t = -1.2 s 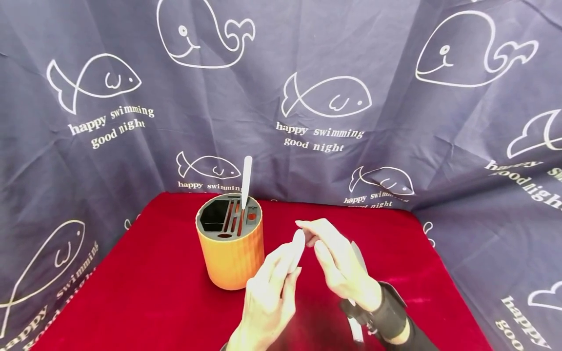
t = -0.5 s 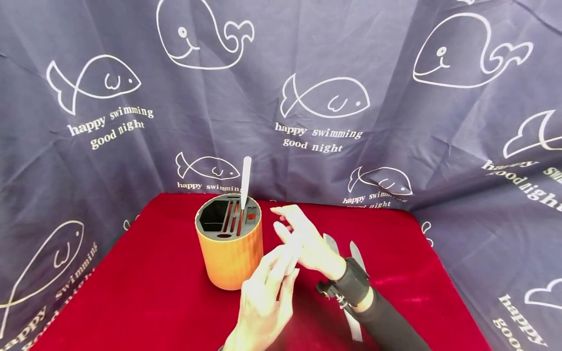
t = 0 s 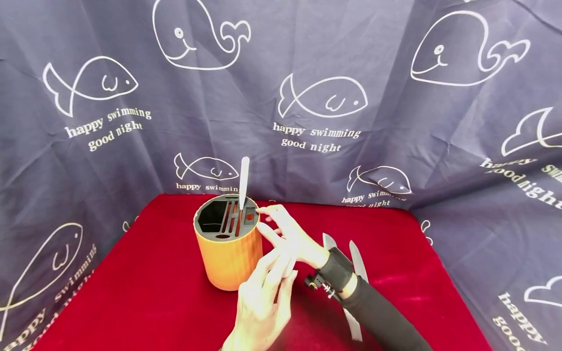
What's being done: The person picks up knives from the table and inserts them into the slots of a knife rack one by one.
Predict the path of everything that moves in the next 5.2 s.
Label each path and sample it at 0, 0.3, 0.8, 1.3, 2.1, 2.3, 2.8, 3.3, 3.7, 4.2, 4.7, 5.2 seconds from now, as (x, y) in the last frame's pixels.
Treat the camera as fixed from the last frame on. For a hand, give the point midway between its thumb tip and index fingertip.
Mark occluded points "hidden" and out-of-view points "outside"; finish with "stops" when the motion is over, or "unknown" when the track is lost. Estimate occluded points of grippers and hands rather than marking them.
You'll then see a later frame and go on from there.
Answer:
white-handled cleaver: (287, 263) (288, 264) (285, 265) (280, 268) (254, 264) (251, 258) (244, 246) (235, 235) (226, 224) (219, 216) (217, 207) (215, 201)
left hand: (291, 266) (291, 266) (288, 269) (283, 273) (251, 272) (247, 267) (232, 272) (213, 259) (206, 251) (196, 239) (195, 224) (192, 217)

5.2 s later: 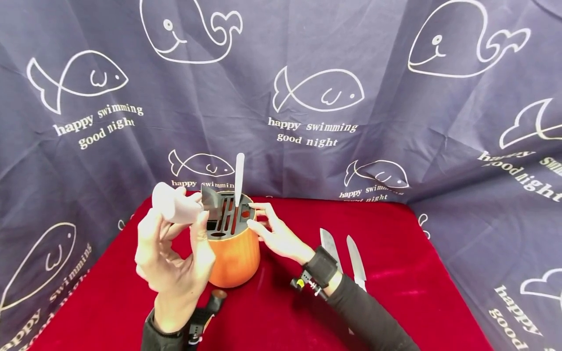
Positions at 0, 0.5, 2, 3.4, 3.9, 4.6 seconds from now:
white-handled cleaver: (205, 202) (205, 198) (206, 196) (208, 193) (211, 192) (213, 192)
left hand: (181, 218) (182, 212) (185, 196) (198, 188) (201, 186) (206, 186)

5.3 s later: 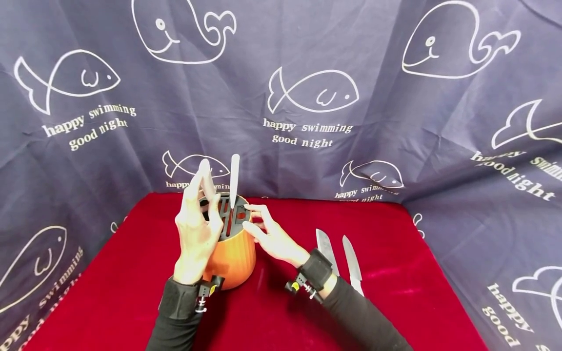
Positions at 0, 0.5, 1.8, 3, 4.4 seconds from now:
left hand: (205, 185) (206, 185) (209, 183) (215, 184) (214, 203)

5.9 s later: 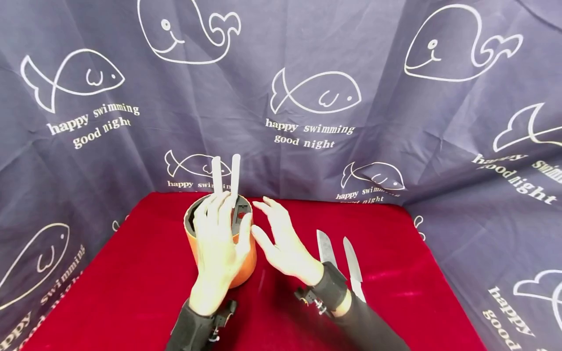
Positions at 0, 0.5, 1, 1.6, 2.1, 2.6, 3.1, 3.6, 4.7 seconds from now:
white-handled santoku knife: (328, 256) (328, 256) (328, 256) (328, 256) (328, 256) (328, 256) (328, 256) (328, 256) (323, 273)
left hand: (236, 206) (254, 226) (267, 248) (279, 271) (284, 284) (286, 293) (296, 303) (305, 310) (308, 324)
right hand: (250, 219) (269, 229) (283, 249) (283, 277) (286, 289) (299, 290) (319, 281) (325, 287) (330, 296)

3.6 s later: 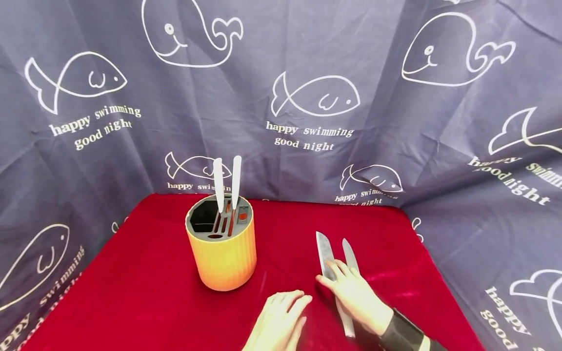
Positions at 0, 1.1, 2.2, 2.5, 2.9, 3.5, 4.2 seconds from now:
left hand: (305, 310) (309, 324) (312, 329) (310, 328) (309, 325) (308, 322) (304, 307)
right hand: (325, 288) (331, 297) (340, 307) (338, 307) (336, 292) (336, 276) unknown

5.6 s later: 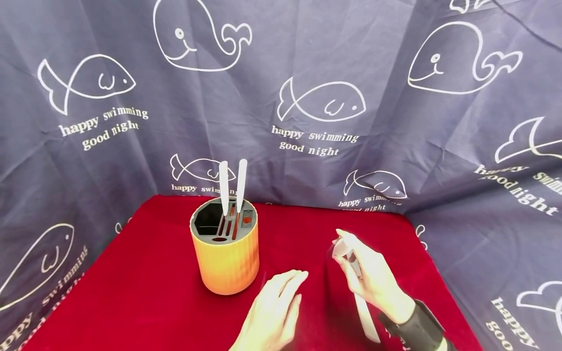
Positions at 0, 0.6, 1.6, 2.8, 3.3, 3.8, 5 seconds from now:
white-handled santoku knife: (338, 250) (335, 248) (324, 252) (317, 258) (314, 262) (308, 267) (297, 262)
left hand: (302, 287) (304, 281) (304, 270) (311, 268) (310, 269) (304, 274) (298, 266)
right hand: (336, 249) (331, 249) (317, 253) (308, 260) (306, 262) (302, 280) (298, 259)

